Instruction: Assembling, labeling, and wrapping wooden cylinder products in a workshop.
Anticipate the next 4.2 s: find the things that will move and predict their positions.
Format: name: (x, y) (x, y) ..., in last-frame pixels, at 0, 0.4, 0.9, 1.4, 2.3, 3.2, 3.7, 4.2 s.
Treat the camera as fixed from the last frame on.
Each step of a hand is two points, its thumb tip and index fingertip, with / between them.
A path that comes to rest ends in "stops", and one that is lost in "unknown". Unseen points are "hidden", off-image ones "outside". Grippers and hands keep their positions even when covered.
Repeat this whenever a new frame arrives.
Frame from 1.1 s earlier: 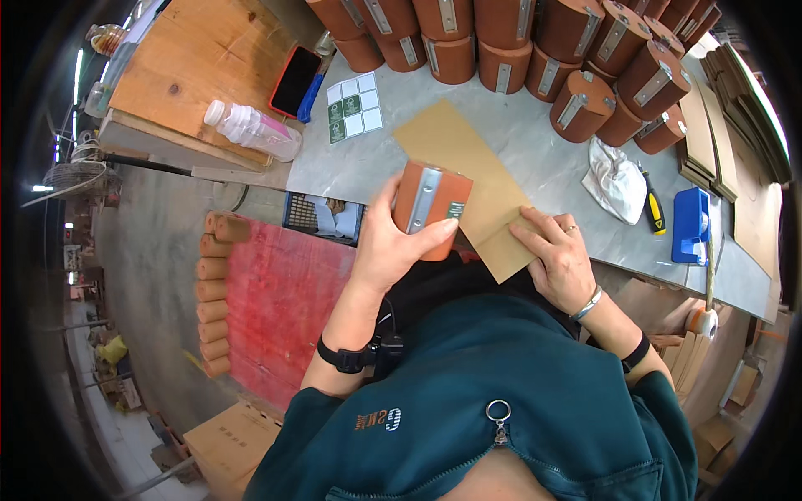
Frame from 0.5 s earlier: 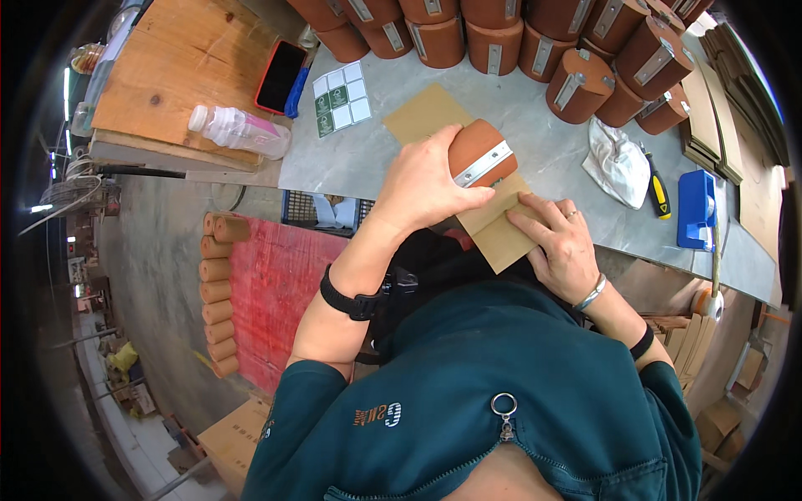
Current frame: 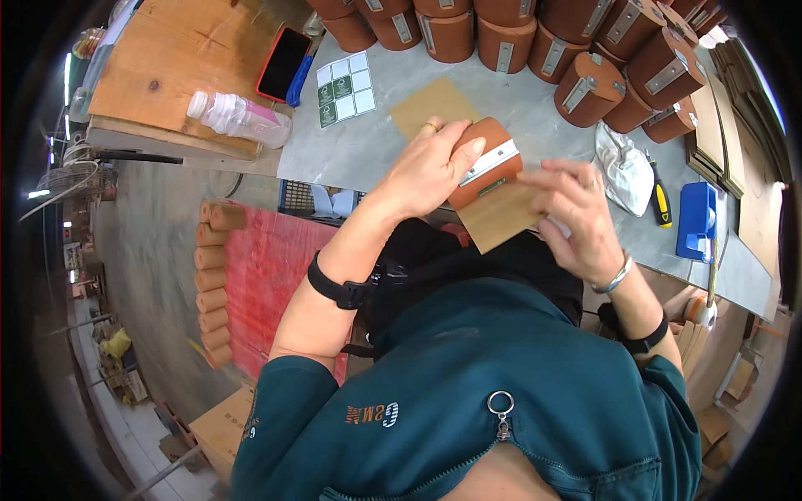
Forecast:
brown wooden cylinder with metal strip: (480, 163) (475, 160) (477, 163) (468, 177) (464, 124) (512, 167) (514, 170) (519, 189)
tan cardboard wrapping sheet: (482, 210) (476, 165) (478, 167) (466, 173) (464, 126) (510, 211) (502, 204) (522, 194)
left hand: (482, 148)/(462, 123) (477, 129)/(480, 127) (461, 149)/(463, 137) (454, 143)/(462, 145) (459, 144)/(461, 133) (526, 202)/(493, 138) (526, 214)/(498, 148) (510, 196)/(543, 190)
right hand: (542, 217)/(536, 204) (493, 145)/(496, 136) (482, 145)/(491, 134) (479, 194)/(471, 140) (434, 131)/(456, 111) (489, 200)/(521, 138) (506, 209)/(526, 148) (542, 209)/(531, 175)

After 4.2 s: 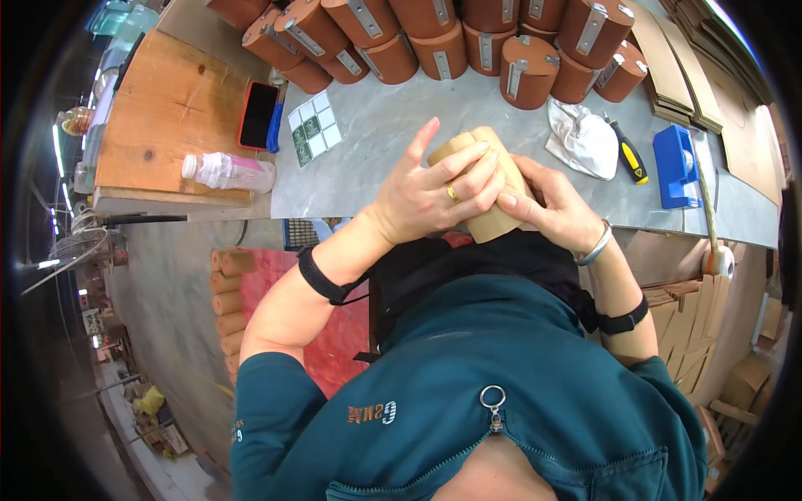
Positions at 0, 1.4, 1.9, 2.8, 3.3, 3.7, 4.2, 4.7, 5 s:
brown wooden cylinder with metal strip: (480, 184) (682, 155) (683, 153) (645, 166) (616, 165) (610, 176) (548, 158) (408, 193) (333, 267)
tan cardboard wrapping sheet: (484, 188) (683, 153) (685, 151) (647, 161) (616, 165) (610, 176) (548, 158) (408, 193) (333, 267)
piece of clear tape: hidden (687, 198) (676, 216) (658, 172) (630, 166) (612, 178) (547, 156) hidden hidden
left hand: (476, 192)/(502, 179) (692, 165)/(684, 145) (692, 165)/(686, 145) (647, 194)/(641, 138) (631, 162)/(616, 138) (607, 147)/(614, 139) (511, 117)/(551, 128) (366, 193)/(409, 164) (301, 284)/(329, 240)
right hand: (501, 197)/(493, 168) (691, 191)/(682, 202) (667, 216)/(664, 229) (653, 179)/(659, 201) (625, 173)/(639, 202) (614, 173)/(642, 180) (572, 150)/(588, 146) (422, 181)/(439, 158) (337, 255)/(346, 227)

